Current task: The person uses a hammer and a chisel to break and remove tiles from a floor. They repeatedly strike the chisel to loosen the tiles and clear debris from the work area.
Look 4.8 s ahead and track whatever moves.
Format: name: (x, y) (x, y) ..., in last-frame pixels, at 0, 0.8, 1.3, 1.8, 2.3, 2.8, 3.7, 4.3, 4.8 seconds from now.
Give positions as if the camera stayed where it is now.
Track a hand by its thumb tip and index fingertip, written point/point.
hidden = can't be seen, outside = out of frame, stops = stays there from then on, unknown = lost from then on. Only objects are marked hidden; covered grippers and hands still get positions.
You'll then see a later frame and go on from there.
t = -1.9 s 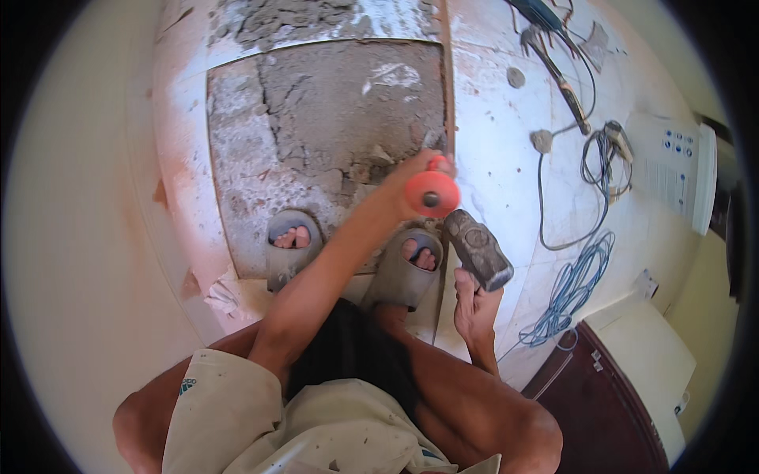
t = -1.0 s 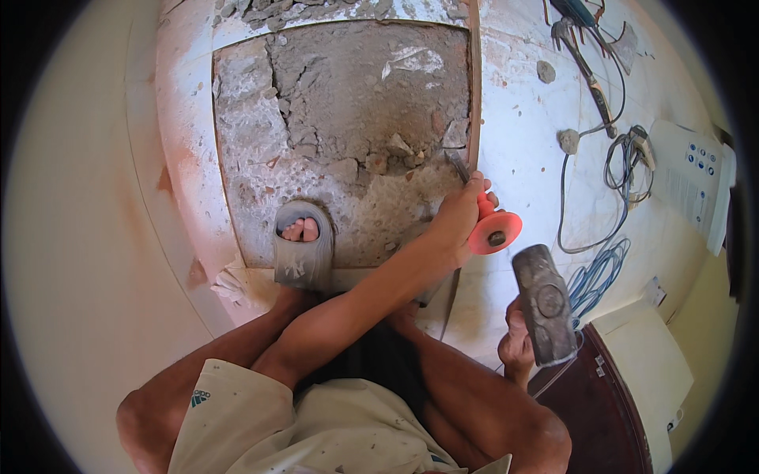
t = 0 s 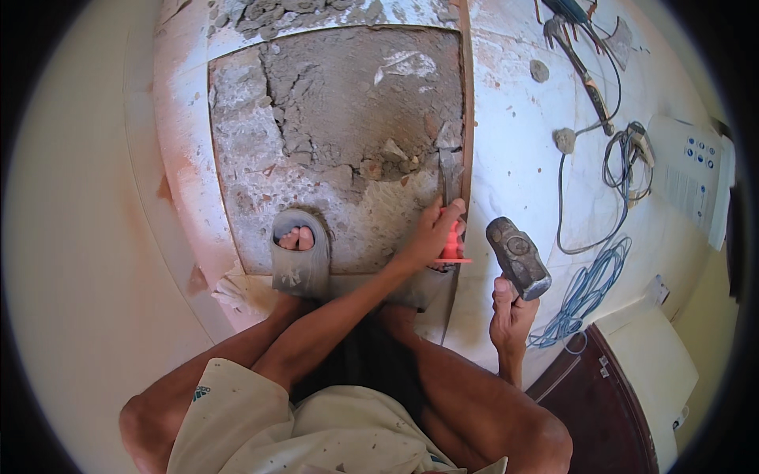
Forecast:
small sledge hammer: (516, 263) (511, 258) (530, 228) (536, 239) (531, 302) (552, 348) (522, 277) (586, 416) (505, 283)
chisel with orange grip: (452, 216) (460, 210) (415, 102) (303, 76) (462, 230) (487, 219) (475, 214) (478, 213) (483, 211)
broken grey mortar chunk: (448, 136) (448, 136) (422, 114) (300, 44) (275, 70) stops
left hand: (462, 202)/(463, 214) (466, 189)/(465, 204) (434, 109)/(412, 81) (336, 52)/(332, 67) (464, 203)/(473, 209) (484, 188)/(487, 203) (478, 187)/(481, 202) stops
right hand: (499, 278)/(493, 285) (491, 275)/(486, 275) (521, 243)/(506, 267) (520, 256)/(508, 268) (504, 316)/(504, 315) (510, 321)/(511, 324) (506, 308)/(498, 328) (529, 354)/(514, 353) (500, 315)/(490, 337)

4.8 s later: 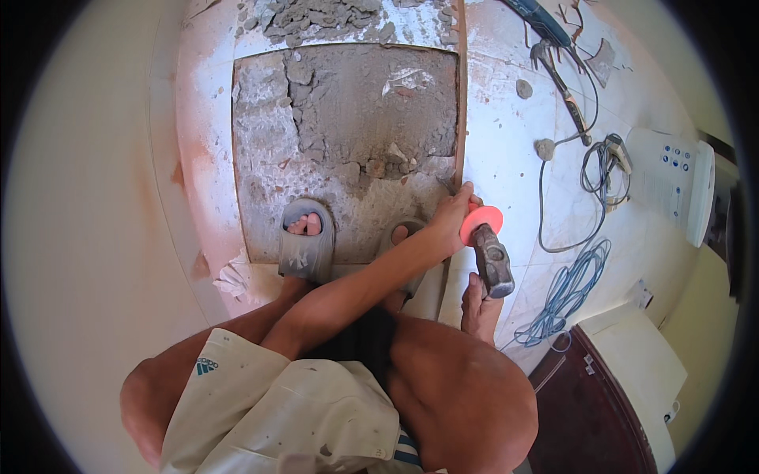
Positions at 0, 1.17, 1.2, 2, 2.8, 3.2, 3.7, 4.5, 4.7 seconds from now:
small sledge hammer: (491, 264) (494, 268) (493, 266) (521, 280) (512, 286) (527, 339) (495, 256) (497, 263) (495, 263)
chisel with orange grip: (471, 207) (465, 215) (462, 215) (462, 225) (461, 226) (471, 214) (462, 206) (464, 223) (457, 225)
left hand: (467, 184)/(469, 199) (466, 187)/(468, 203) (465, 189)/(466, 205) (469, 204)/(470, 212) (470, 204)/(468, 217) (478, 189)/(477, 201) (476, 185)/(473, 195) (471, 199)/(469, 217) (469, 202)/(467, 217)
right hand: (487, 291)/(479, 314) (482, 279)/(471, 298) (482, 281)/(470, 301) (510, 294)/(491, 319) (499, 302)/(483, 323) (496, 292)/(485, 304) (488, 275)/(483, 292) (479, 276)/(468, 293) (485, 278)/(472, 295)

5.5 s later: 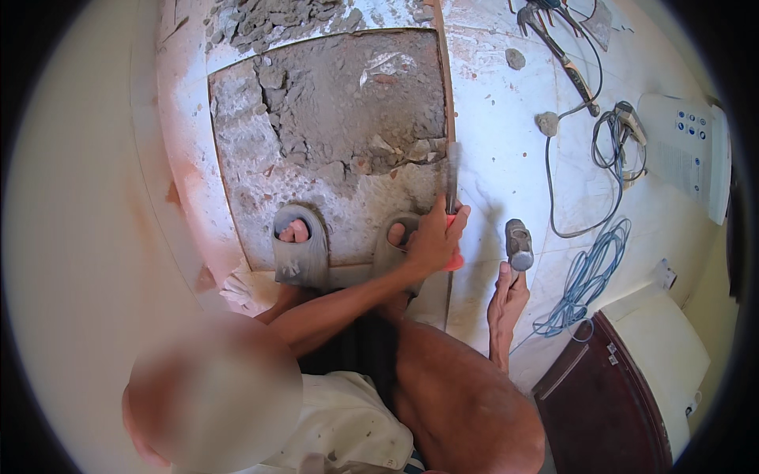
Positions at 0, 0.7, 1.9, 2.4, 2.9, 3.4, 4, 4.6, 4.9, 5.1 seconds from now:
small sledge hammer: (517, 250) (511, 212) (509, 216) (518, 223) (513, 222) (509, 218) (507, 216) (510, 219) (518, 219) (522, 215)
chisel with orange grip: (451, 213) (370, 131) (370, 131) (370, 131) (370, 131) (370, 131) (370, 131) (370, 131) (370, 131) (372, 139)
left hand: (466, 205)/(457, 209) (418, 164)/(421, 134) (432, 153)/(436, 132) (434, 156)/(434, 146) (441, 160)/(433, 143) (434, 158)/(424, 139) (432, 156)/(430, 135) (432, 157)/(426, 139) (378, 141)/(355, 123) (384, 153)/(360, 130)
right hand: (505, 264)/(503, 274) (503, 226)/(516, 235) (503, 226)/(515, 233) (505, 230)/(519, 239) (501, 227)/(518, 239) (499, 225)/(518, 234) (497, 223)/(517, 233) (500, 225)/(519, 235) (506, 225)/(524, 235) (513, 225)/(525, 232)

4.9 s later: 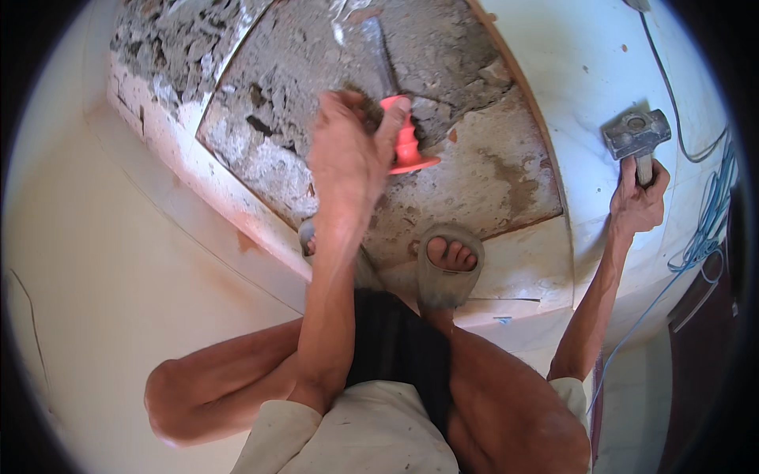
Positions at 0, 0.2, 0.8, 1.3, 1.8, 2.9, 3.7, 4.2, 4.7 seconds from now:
small sledge hammer: (638, 141) (642, 137) (593, 300) (521, 372) (517, 261) (582, 369) (613, 446) outside (601, 382)
chisel with orange grip: (395, 104) (402, 104) (506, 188) (501, 172) (525, 162) (522, 222) (543, 183) (547, 181) (567, 190)
left hand: (413, 103)/(370, 93) (429, 116)/(383, 97) (501, 175)/(533, 170) (494, 151)/(531, 152) (528, 149)/(546, 145) (521, 194)/(542, 193) (532, 143)/(540, 163) (550, 147)/(554, 169) (558, 151)/(561, 169)
right hand: (626, 154)/(649, 163) (634, 154)/(650, 160) (561, 303)/(583, 289) (505, 310)/(526, 295) (503, 281)/(518, 271) (545, 374)/(552, 342) (581, 437)/(571, 404) outside/(577, 441) (570, 356)/(555, 356)

